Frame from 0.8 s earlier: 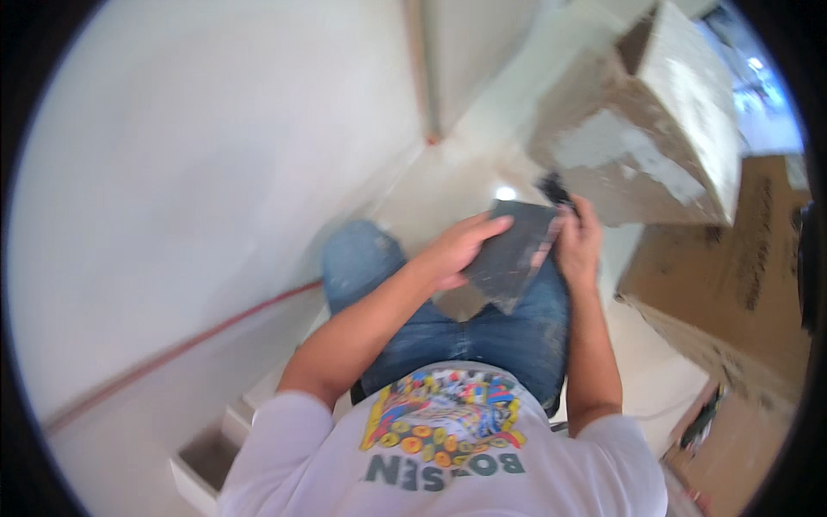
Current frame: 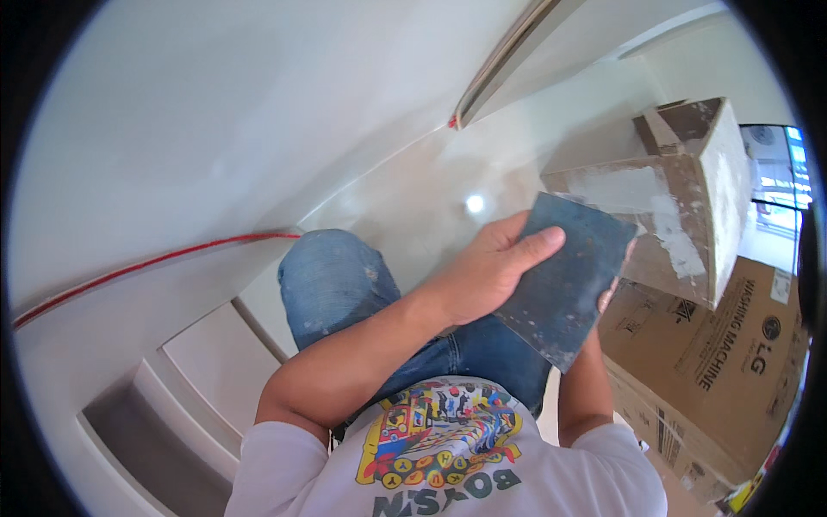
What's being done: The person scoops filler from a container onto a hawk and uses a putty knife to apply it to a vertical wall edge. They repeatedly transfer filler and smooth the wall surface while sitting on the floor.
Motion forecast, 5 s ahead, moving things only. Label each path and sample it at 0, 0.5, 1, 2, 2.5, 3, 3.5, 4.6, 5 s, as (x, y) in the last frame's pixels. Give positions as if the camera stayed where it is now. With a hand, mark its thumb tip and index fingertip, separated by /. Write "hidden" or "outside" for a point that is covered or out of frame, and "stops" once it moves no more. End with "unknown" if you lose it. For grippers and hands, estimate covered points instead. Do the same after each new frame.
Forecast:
wide rectangular metal scraper plate: (569, 278) (516, 285) (531, 223) (508, 202) (470, 157) (484, 202) (488, 206) (390, 182) (391, 183)
small black-handled putty knife: (520, 150) (483, 117) (456, 191) (508, 154) (540, 171) (506, 136) (510, 97) (484, 88) (471, 107)
left hand: (558, 231)/(575, 231) (497, 238)/(520, 239) (505, 193)/(514, 189) (487, 164)/(501, 166) (454, 130)/(461, 129) (480, 172)/(470, 174) (489, 184)/(477, 185) (375, 158)/(379, 159) (382, 157)/(388, 157)
right hand: (608, 266)/(586, 219) (477, 122)/(478, 138) (454, 182)/(454, 186) (518, 159)/(509, 162) (554, 193)/(553, 175) (514, 150)/(516, 140) (513, 100)/(519, 103) (490, 84)/(486, 78) (472, 102)/(472, 96)

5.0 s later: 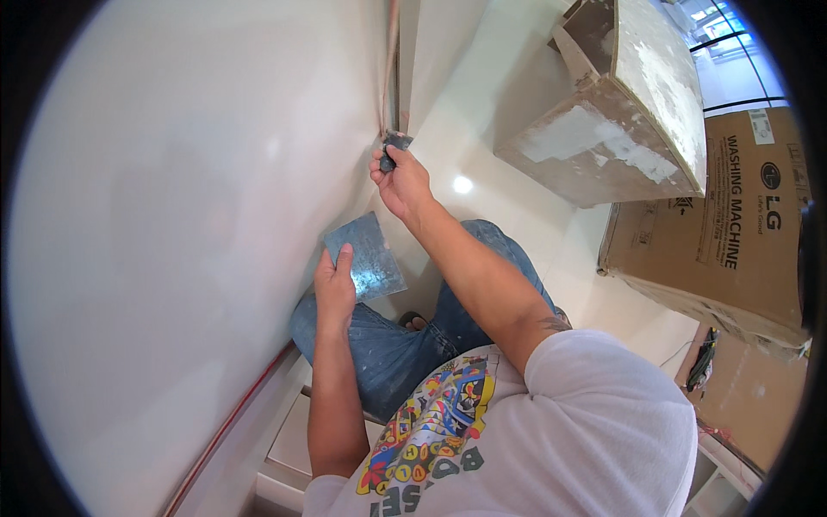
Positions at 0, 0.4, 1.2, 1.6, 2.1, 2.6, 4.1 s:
wide rectangular metal scraper plate: (364, 257) (364, 259) (367, 261) (366, 262) (362, 248) (379, 223) (380, 229)
small black-handled putty knife: (393, 149) (392, 128) (398, 139) (395, 128) (421, 178) (423, 185) (403, 164)
left hand: (345, 244)/(351, 237) (346, 244)/(352, 236) (349, 246)/(354, 238) (349, 248)/(355, 240) (343, 239)/(352, 232) (358, 210)/(372, 199) (359, 214)/(377, 202)
right hand: (390, 145)/(388, 138) (396, 121)/(394, 116) (394, 136)/(392, 130) (393, 121)/(393, 118) (418, 189)/(411, 175) (421, 197)/(422, 197) (406, 160)/(393, 160)

